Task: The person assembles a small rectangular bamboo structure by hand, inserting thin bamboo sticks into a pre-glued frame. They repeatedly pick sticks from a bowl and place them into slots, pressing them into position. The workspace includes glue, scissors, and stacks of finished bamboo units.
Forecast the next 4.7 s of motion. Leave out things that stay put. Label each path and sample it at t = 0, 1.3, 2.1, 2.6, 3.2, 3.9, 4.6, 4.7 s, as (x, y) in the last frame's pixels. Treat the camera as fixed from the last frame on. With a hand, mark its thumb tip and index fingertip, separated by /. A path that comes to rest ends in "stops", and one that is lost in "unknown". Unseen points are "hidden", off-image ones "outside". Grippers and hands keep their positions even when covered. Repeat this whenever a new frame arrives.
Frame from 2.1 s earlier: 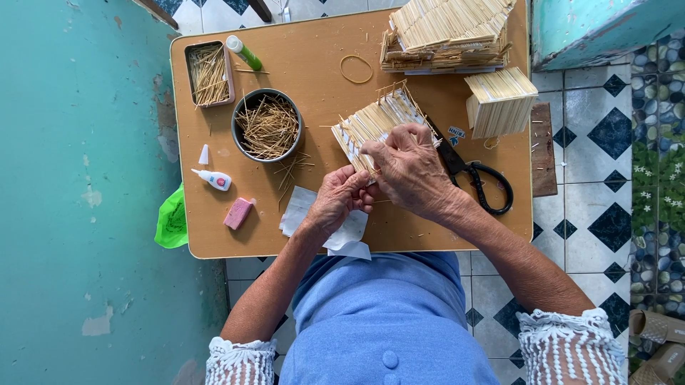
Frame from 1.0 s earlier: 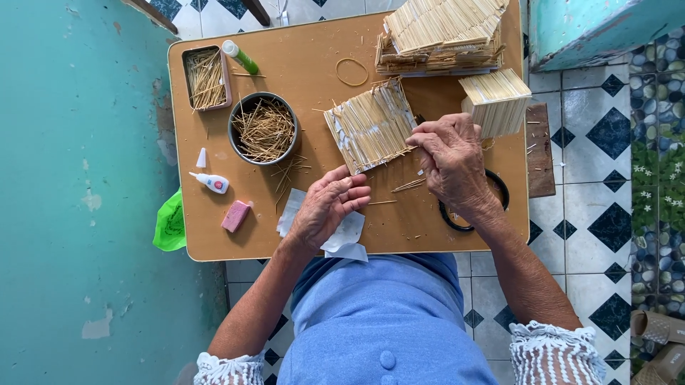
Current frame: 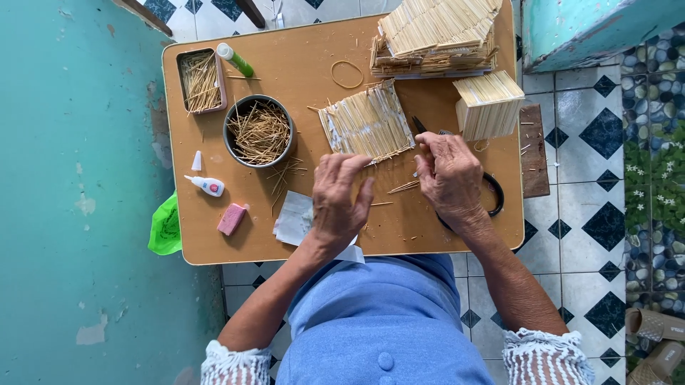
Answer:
left hand: (370, 181)/(366, 160) (404, 156)/(397, 141) (406, 152)/(401, 149) (400, 160)/(399, 145) (398, 156)/(399, 145) (392, 155)/(389, 149) (394, 157)/(390, 151) (393, 157)/(391, 145)
right hand: (418, 157)/(421, 137) (413, 151)/(417, 137) (421, 150)/(417, 143) (424, 154)/(420, 146) (411, 154)/(408, 143) (405, 151)/(405, 142) stops

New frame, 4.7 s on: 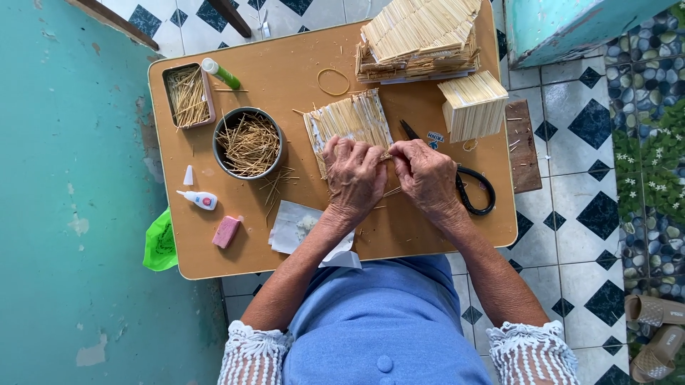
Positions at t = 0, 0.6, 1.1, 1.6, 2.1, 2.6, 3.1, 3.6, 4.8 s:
thin bamboo stick: hidden (365, 210) (365, 210) (360, 211) (366, 206) (354, 213) (354, 180) (341, 172) (329, 170)
left hand: (383, 162)/(381, 150) (334, 181)/(330, 167) (329, 180)/(329, 173) (325, 180)/(323, 176) (328, 192)/(325, 184) (350, 215)/(346, 209) (343, 186)/(338, 184) (335, 173)/(331, 167) (319, 181)/(307, 163)
right hand: (394, 156)/(396, 149) (395, 157)/(392, 149) (392, 181)/(393, 177) (366, 210)/(373, 206) (377, 201)/(377, 202) (366, 216)/(366, 208) (377, 176)/(377, 168) (355, 165)/(358, 160) (353, 159)/(349, 153)

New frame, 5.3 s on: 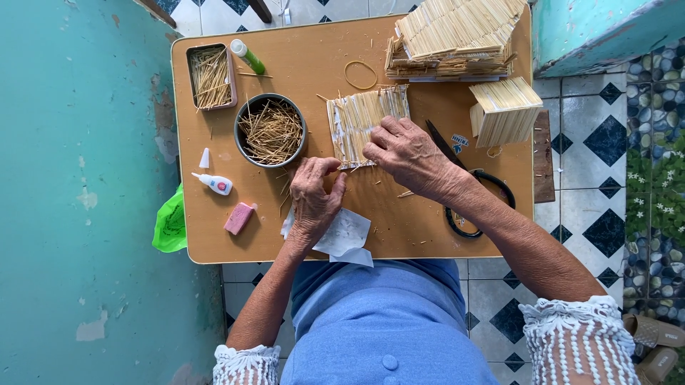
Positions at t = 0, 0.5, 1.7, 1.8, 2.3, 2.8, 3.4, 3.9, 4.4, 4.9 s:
right hand: (377, 158)/(375, 150) (376, 157)/(372, 150) (360, 156)/(355, 146) (358, 156)/(354, 146) (360, 154)/(355, 144) (366, 161)/(359, 152) (374, 159)/(373, 154) (359, 152)/(353, 148) (358, 150)/(355, 146) (365, 155)/(360, 151)

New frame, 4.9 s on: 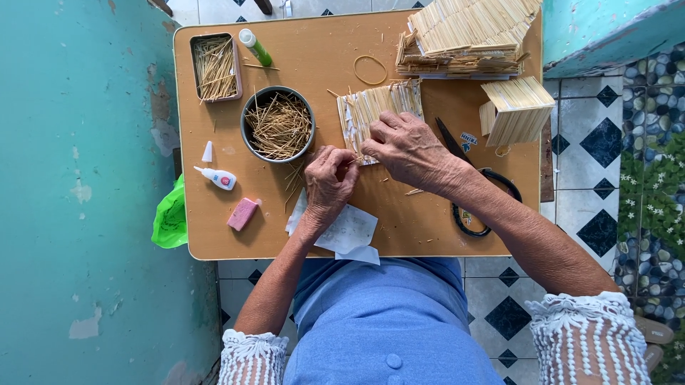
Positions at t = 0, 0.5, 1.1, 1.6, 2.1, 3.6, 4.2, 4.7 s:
left hand: (355, 162)/(350, 157) (356, 161)/(352, 157) (356, 162)/(351, 158) (357, 162)/(352, 157) (360, 162)/(355, 157) (377, 165)/(371, 158) stops
right hand: (376, 152)/(372, 148) (377, 152)/(372, 148) (376, 151)/(374, 147) (387, 168)/(374, 153) (380, 165)/(378, 152) (386, 163)/(387, 148) stops

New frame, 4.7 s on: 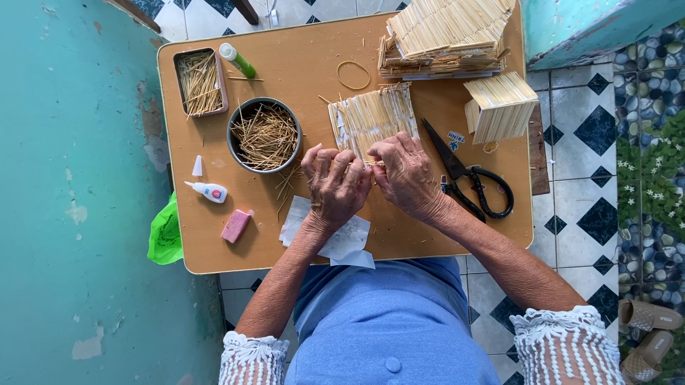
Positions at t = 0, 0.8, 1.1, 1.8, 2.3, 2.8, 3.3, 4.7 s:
left hand: (368, 169)/(360, 164) (373, 166)/(360, 162) (374, 164)/(359, 162) (373, 165)/(361, 160) (372, 164)/(362, 161) (372, 164)/(364, 162) (369, 165)/(361, 157) (348, 165)/(344, 164)

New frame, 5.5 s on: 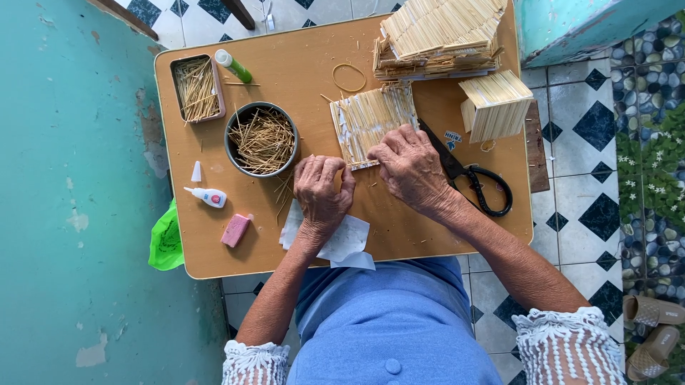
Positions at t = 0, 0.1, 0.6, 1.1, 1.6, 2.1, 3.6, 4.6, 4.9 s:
left hand: (346, 168)/(341, 166) (347, 167)/(341, 166) (352, 164)/(346, 160) (350, 167)/(347, 163) (353, 166)/(349, 163) (351, 165)/(348, 163) (353, 164)/(349, 162) (389, 159)/(382, 152) (387, 157)/(382, 147)
right hand: (384, 167)/(375, 155) (384, 166)/(375, 156) (384, 166)/(375, 156) (386, 167)/(375, 153) (390, 166)/(377, 144) (398, 160)/(390, 141) (395, 161)/(387, 145) (400, 160)/(391, 142) (396, 158)/(392, 142)

